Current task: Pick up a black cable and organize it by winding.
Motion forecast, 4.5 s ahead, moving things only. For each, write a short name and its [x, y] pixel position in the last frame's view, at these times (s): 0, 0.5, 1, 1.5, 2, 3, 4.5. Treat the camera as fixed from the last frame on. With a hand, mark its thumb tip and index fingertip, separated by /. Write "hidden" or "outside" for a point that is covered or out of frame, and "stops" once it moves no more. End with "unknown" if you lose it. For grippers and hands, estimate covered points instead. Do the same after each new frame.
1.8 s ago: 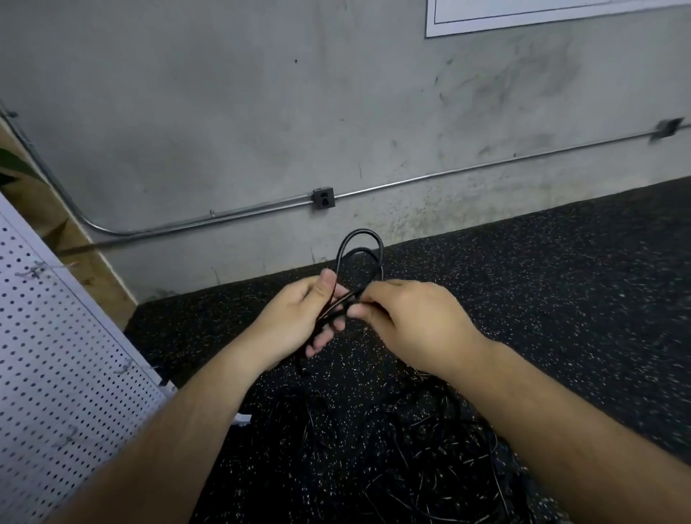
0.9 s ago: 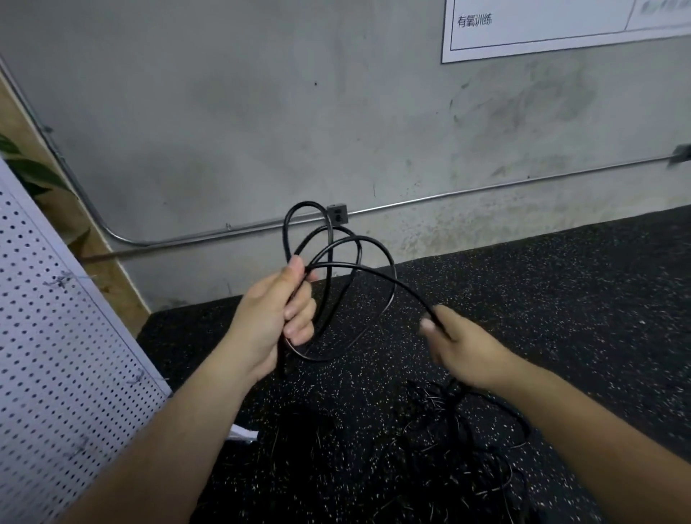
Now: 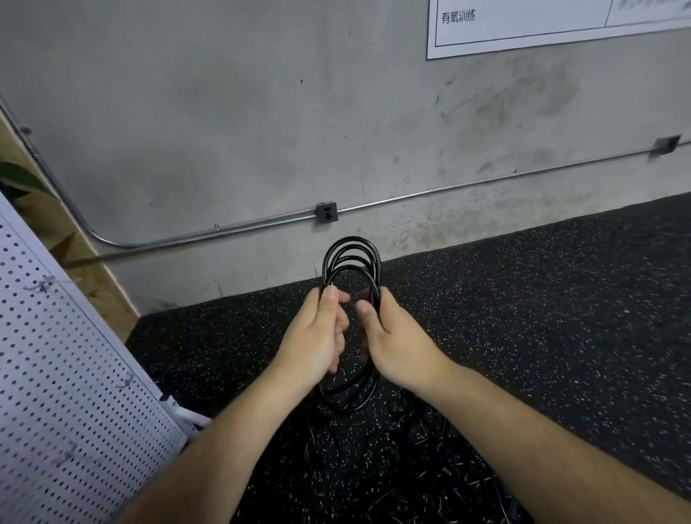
black cable: [352, 308] [372, 324] [382, 327] [384, 341] [375, 341] [390, 338] [309, 261]
left hand: [330, 286]/[349, 297] [357, 310]/[360, 329] [361, 326]/[359, 329] [376, 316]/[375, 311] [410, 356]/[404, 367] [413, 361]/[400, 362] [287, 263]/[296, 277]
right hand: [358, 300]/[358, 313] [372, 304]/[378, 249] [400, 286]/[414, 287] [358, 271]/[392, 278] [348, 287]/[381, 278] [354, 263]/[383, 270] [366, 391]/[362, 402]

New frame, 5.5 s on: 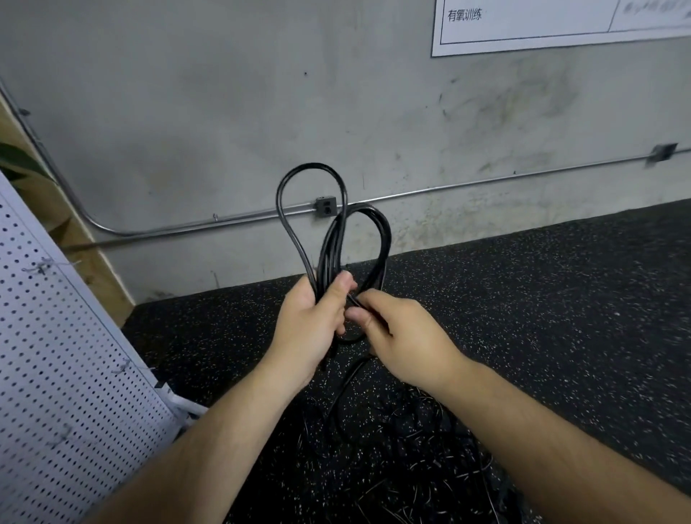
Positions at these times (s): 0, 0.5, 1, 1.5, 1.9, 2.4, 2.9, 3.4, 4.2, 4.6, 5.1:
black cable: [340, 251] [310, 246] [323, 256] [309, 251] [324, 258] [364, 295] [307, 262] [368, 307] [352, 289] [340, 273] [353, 289]
left hand: [344, 274]/[350, 285] [310, 258]/[320, 267] [323, 262]/[332, 274] [290, 247]/[309, 253] [324, 262]/[338, 271] [334, 263]/[342, 294] [277, 241]/[291, 269] [336, 285]/[352, 316] [345, 273]/[351, 289] [315, 250]/[328, 280] [333, 262]/[342, 287]
right hand: [351, 312]/[355, 320] [371, 366]/[370, 355] [352, 351]/[353, 326] [397, 299]/[390, 309] [343, 366]/[365, 381] [374, 313]/[401, 325] [415, 323]/[423, 336] [419, 255]/[413, 276] [388, 306]/[385, 323] [384, 354]/[391, 360] [409, 302]/[407, 322]

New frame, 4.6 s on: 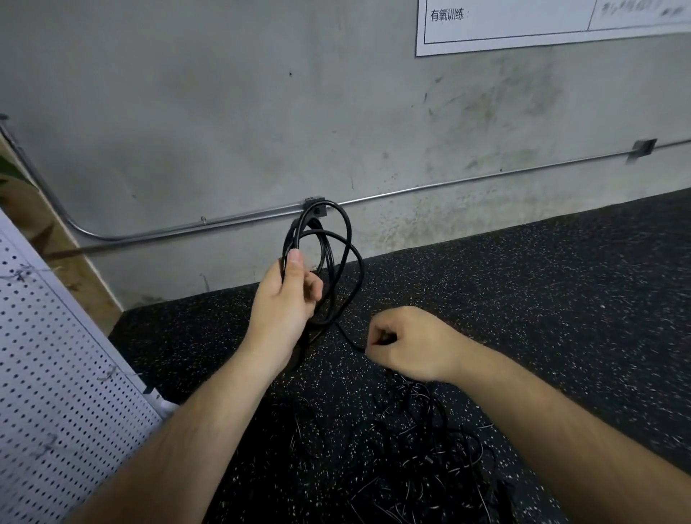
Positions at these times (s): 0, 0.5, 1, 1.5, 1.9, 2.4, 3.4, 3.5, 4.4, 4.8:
black cable: [322, 272] [334, 287] [371, 300] [376, 302] [369, 307] [373, 314] [371, 321] [372, 321] [381, 321] [388, 335]
left hand: [295, 249]/[310, 279] [314, 261]/[324, 285] [386, 321]/[356, 310] [379, 302]/[374, 312] [352, 286]/[344, 309] [356, 290]/[352, 319] [367, 294]/[358, 320] [371, 301]/[365, 316] [373, 342]/[374, 330] [350, 360]/[352, 338]
right hand: [368, 351]/[374, 357] [388, 298]/[387, 319] [417, 252]/[409, 268] [380, 296]/[402, 251] [399, 275]/[412, 278] [393, 281]/[416, 264] [399, 271]/[387, 247] [386, 293]/[376, 275] [402, 324]/[378, 263] [399, 305]/[414, 304]

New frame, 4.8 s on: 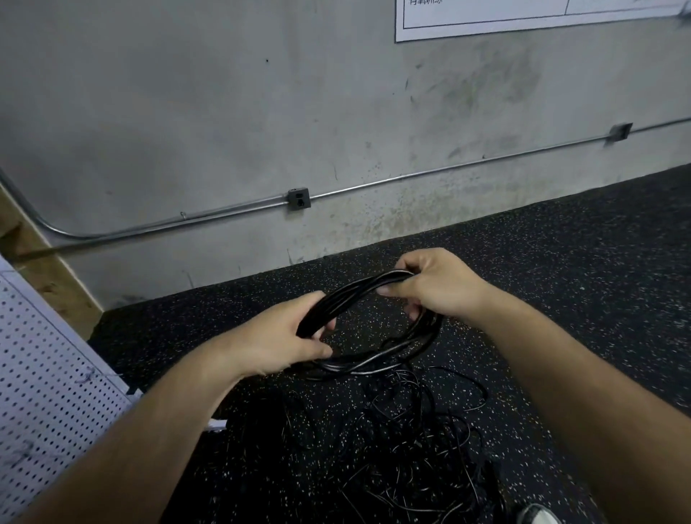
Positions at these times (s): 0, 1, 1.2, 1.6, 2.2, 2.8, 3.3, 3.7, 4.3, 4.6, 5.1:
black cable: [369, 324] [337, 309] [324, 307] [313, 368] [268, 300] [224, 274] [249, 272] [299, 299] [322, 339] [277, 278] [245, 270]
left hand: [332, 350]/[334, 329] [275, 321]/[292, 320] [272, 321]/[285, 316] [329, 328]/[329, 332] [221, 240]/[242, 260] [192, 237]/[214, 249] [219, 238]/[242, 244] [292, 270]/[305, 275] [319, 296]/[325, 304] [235, 238]/[248, 239] [207, 239]/[216, 238]
right hand: [380, 293]/[395, 292] [360, 271]/[361, 276] [355, 275]/[347, 276] [322, 314]/[310, 311] [332, 295]/[332, 320] [313, 353]/[319, 358] [358, 339]/[367, 354] [305, 344]/[304, 341] [326, 288]/[346, 267] [342, 298]/[354, 319] [352, 286]/[354, 298]

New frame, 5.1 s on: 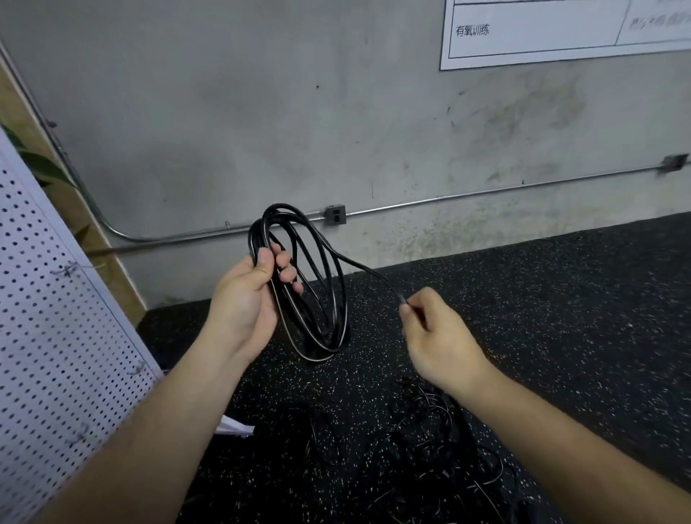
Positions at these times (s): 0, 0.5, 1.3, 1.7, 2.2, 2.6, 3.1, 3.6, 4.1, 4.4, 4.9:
black cable: [304, 281] [319, 292] [366, 337] [326, 314] [357, 333] [369, 341] [360, 357] [396, 352] [429, 345] [421, 337] [419, 341]
left hand: [273, 250]/[282, 250] [303, 260]/[315, 260] [372, 305]/[382, 316] [324, 284]/[334, 290] [361, 295]/[369, 304] [376, 306]/[366, 316] [345, 299]/[336, 297] [396, 339]/[382, 317] [402, 376]/[400, 368] [390, 371]/[401, 352] [418, 392]/[412, 340]
right hand: [403, 303]/[404, 315] [393, 378]/[366, 369] [369, 311]/[409, 304] [445, 273]/[429, 280] [398, 293]/[384, 285] [373, 294]/[402, 255] [375, 333]/[373, 321] [401, 293]/[404, 286] [448, 297]/[448, 269] [444, 294]/[441, 260] [436, 300]/[419, 261]

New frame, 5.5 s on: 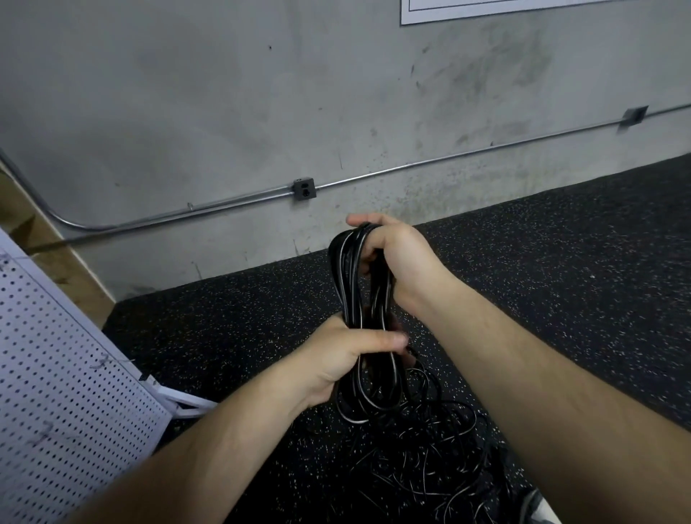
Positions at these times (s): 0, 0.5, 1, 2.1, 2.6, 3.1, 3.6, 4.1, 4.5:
black cable: [365, 316] [361, 303] [367, 306] [348, 290] [354, 291] [308, 274] [236, 251] [245, 258] [304, 266]
left hand: [409, 351]/[403, 344] [396, 360]/[387, 350] [402, 330]/[383, 335] [332, 277]/[347, 280] [336, 280]/[334, 273] [298, 252]/[305, 265] [193, 210]/[227, 236] [225, 214]/[236, 238] [317, 253]/[315, 265]
right hand: [359, 258]/[346, 230] [328, 260]/[337, 252] [332, 242]/[346, 242] [358, 240]/[358, 249] [355, 226]/[368, 240] [327, 255]/[332, 252] [329, 357]/[329, 364] [333, 339]/[354, 358] [316, 314]/[341, 326]

